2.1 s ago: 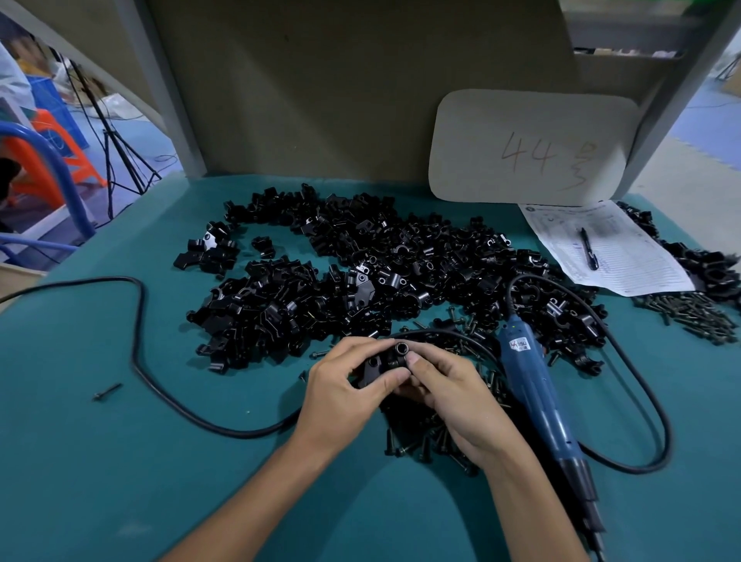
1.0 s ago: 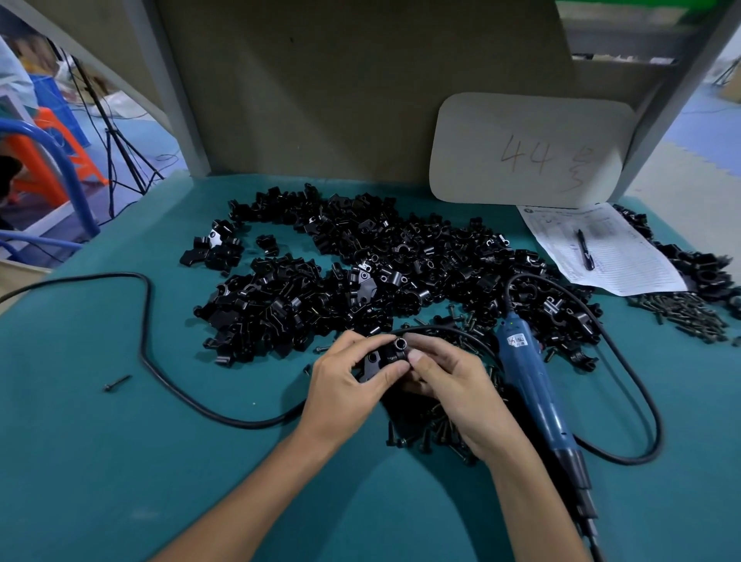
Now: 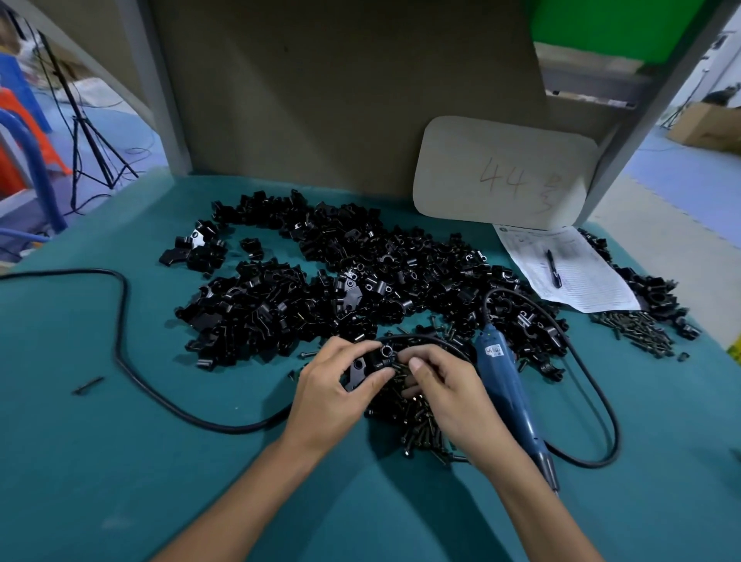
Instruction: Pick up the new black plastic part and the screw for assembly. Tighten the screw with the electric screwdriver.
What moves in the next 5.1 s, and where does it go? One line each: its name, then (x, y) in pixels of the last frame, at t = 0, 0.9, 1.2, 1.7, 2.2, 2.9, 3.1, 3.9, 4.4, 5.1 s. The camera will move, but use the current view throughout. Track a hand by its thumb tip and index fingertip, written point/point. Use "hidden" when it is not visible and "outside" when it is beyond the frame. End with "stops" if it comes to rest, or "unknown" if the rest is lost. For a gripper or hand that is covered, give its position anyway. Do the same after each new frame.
blue electric screwdriver: (516, 406) (516, 406) (508, 391) (519, 351) (508, 346) (503, 350) (503, 352) (499, 353) stops
right hand: (412, 359)/(395, 358) (399, 347)/(403, 377) (481, 381)/(513, 346) (557, 331)/(523, 336) (547, 326)/(522, 327) (541, 335)/(513, 326) (542, 334)/(511, 325) (535, 337)/(505, 329) stops

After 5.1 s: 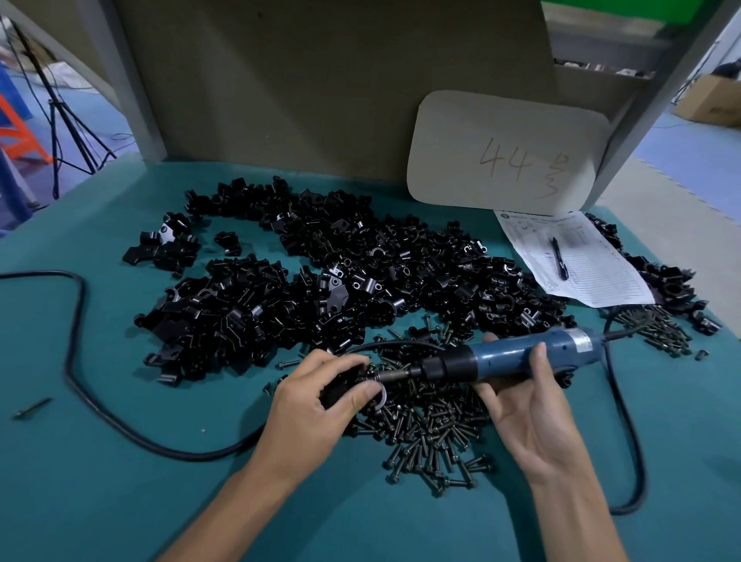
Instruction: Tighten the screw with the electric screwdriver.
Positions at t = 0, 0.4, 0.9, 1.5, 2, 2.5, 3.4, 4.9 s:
blue electric screwdriver: (498, 359) (515, 351) (568, 386) (529, 350) (540, 432) stops
black plastic bracket assembly: (346, 381) (343, 377) (323, 362) (411, 281) (365, 381) (354, 390) (347, 379) (320, 426)
dark metal screw: (374, 378) hidden hidden hidden hidden hidden hidden (343, 426)
left hand: (374, 386)/(371, 357) (371, 377)/(370, 359) (324, 345)/(341, 335) (451, 283)/(421, 307) (393, 430)/(354, 343) (395, 433)/(357, 385) (386, 402)/(401, 337) (333, 437)/(327, 404)
right hand: (538, 344)/(510, 329) (549, 347)/(527, 330) (538, 379)/(567, 392) (471, 380)/(487, 345) (384, 355)/(372, 356) (381, 370)/(368, 366) (403, 374)/(390, 343) (346, 419)/(342, 413)

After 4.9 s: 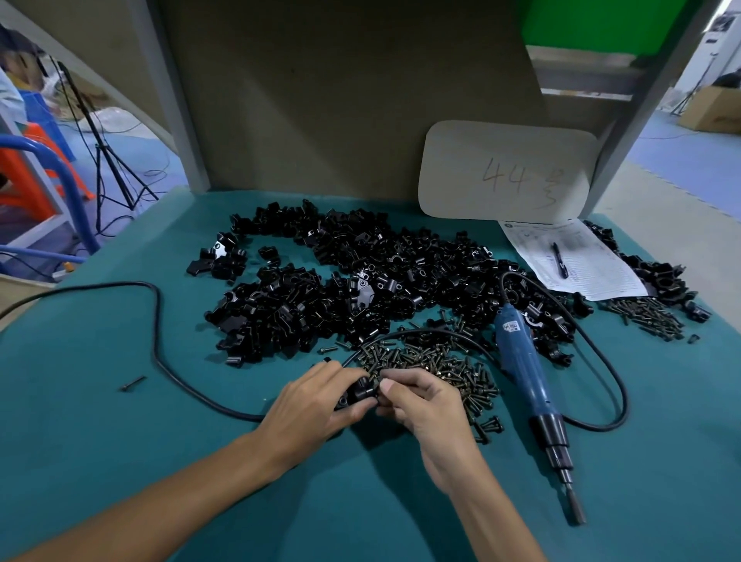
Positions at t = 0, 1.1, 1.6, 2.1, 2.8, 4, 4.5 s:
blue electric screwdriver: (534, 388) (549, 372) (504, 360) (487, 357) (513, 349) (511, 358) (511, 358)
black plastic bracket assembly: (360, 390) (357, 393) (360, 398) (363, 399) (396, 376) (406, 386) (406, 386)
left hand: (371, 398)/(363, 377) (370, 395)/(354, 385) (369, 398)/(353, 395) (372, 404)/(353, 397) (408, 377)/(389, 374) (416, 388)/(393, 379) (417, 388)/(394, 377)
right hand: (381, 383)/(378, 377) (534, 343)/(533, 352) (543, 318)/(519, 334) (518, 317)/(496, 331) (551, 325)/(524, 330) (543, 325)/(525, 332) (539, 325)/(522, 331)

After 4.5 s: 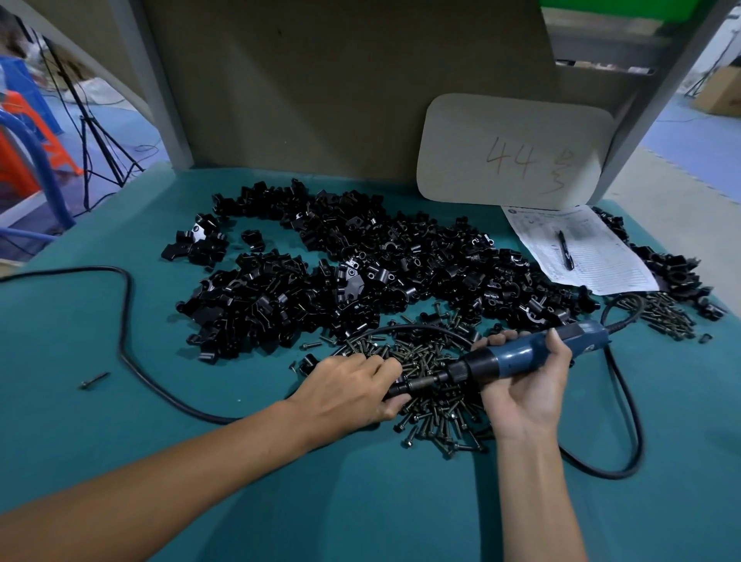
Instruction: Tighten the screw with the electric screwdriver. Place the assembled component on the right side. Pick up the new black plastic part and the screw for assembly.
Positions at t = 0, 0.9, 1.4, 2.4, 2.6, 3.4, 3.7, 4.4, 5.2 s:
blue electric screwdriver: (509, 359) (516, 351) (534, 387) (557, 423) stops
black plastic bracket assembly: (394, 388) (385, 379) (379, 329) outside outside hidden hidden hidden hidden
black plastic bracket plate: hidden hidden hidden hidden hidden (265, 242) (287, 259) (349, 280) (365, 300)
small black plastic clamp: hidden hidden hidden hidden hidden hidden (427, 278) (429, 341) (439, 363)
left hand: (405, 391)/(381, 378) (398, 381)/(379, 379) (388, 330)/(376, 338) (319, 302)/(300, 281) (293, 291)/(283, 278) (284, 234)/(289, 238) (292, 224)/(290, 229) (366, 278)/(365, 278) (390, 327)/(391, 306)
right hand: (543, 325)/(523, 330) (568, 321)/(535, 321) (501, 389)/(527, 383) outside outside (411, 276)/(428, 251) (417, 289)/(424, 276) (429, 347)/(429, 328) (436, 365)/(437, 341)

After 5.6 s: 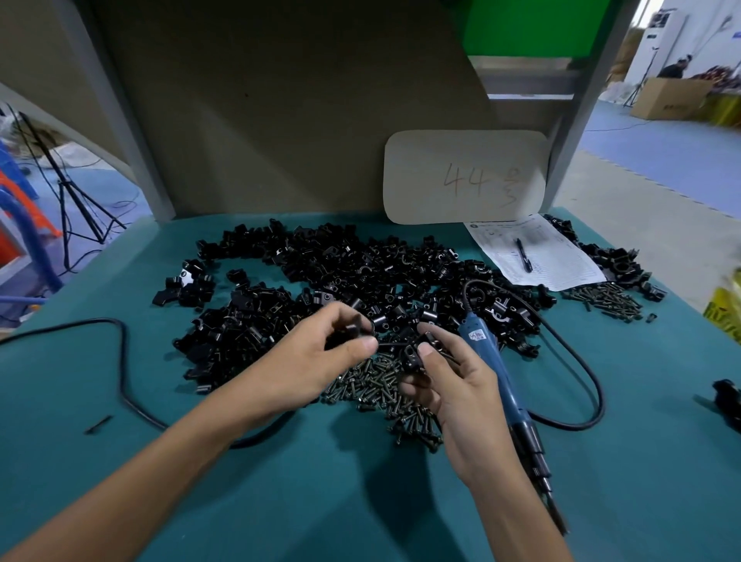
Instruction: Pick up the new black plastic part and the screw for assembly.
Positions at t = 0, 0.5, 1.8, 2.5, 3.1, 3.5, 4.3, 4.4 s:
black plastic bracket plate: (345, 336) (370, 360) (372, 345) (375, 339) (367, 343) (367, 347) (344, 321) (324, 302)
small black plastic clamp: (413, 358) (414, 373) (404, 337) (399, 334) (398, 332) (397, 338) (371, 312) (345, 291)
left hand: (375, 340)/(373, 328) (398, 381)/(407, 341) (402, 353)/(405, 316) (396, 345)/(404, 310) (403, 352)/(412, 311) (403, 359)/(416, 324) (373, 331)/(384, 303) (350, 312)/(359, 285)
right hand: (420, 345)/(417, 325) (408, 361)/(410, 359) (410, 349)/(400, 331) (405, 341)/(387, 325) (405, 344)/(398, 335) (405, 352)/(400, 342) (387, 335)/(380, 328) (366, 358)/(367, 346)

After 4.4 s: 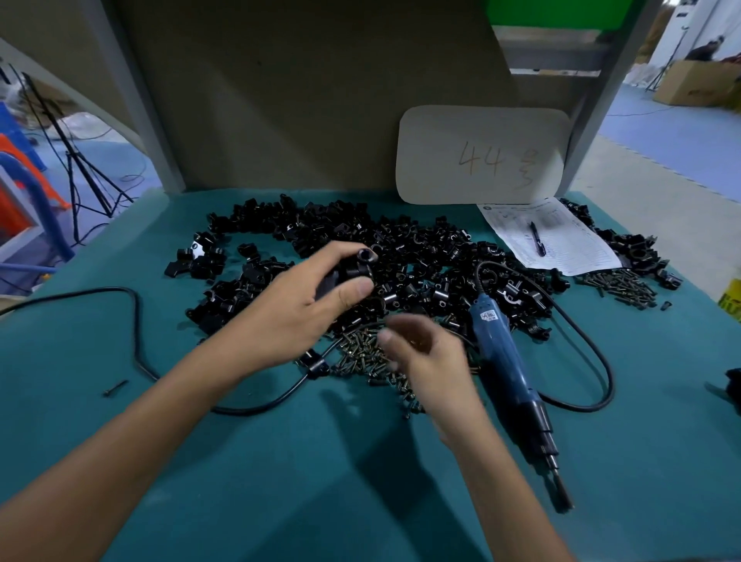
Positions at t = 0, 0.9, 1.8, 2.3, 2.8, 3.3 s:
black plastic bracket plate: (342, 272) (343, 285) (360, 300) (373, 299) (374, 304) (363, 305)
small black plastic clamp: (364, 262) (364, 276) (382, 290) (394, 291) (396, 295) (384, 295)
dark metal screw: hidden (387, 313) (396, 297) (405, 300) (410, 301) hidden
left hand: (368, 283)/(376, 258) (368, 290)/(372, 262) (385, 306)/(390, 281) (396, 306)/(404, 278) (400, 312)/(408, 285) (389, 312)/(394, 278)
right hand: (380, 332)/(381, 321) (389, 318)/(382, 315) (400, 297)/(386, 291) (405, 297)/(409, 329) (412, 291)/(416, 327) (472, 353)/(502, 321)

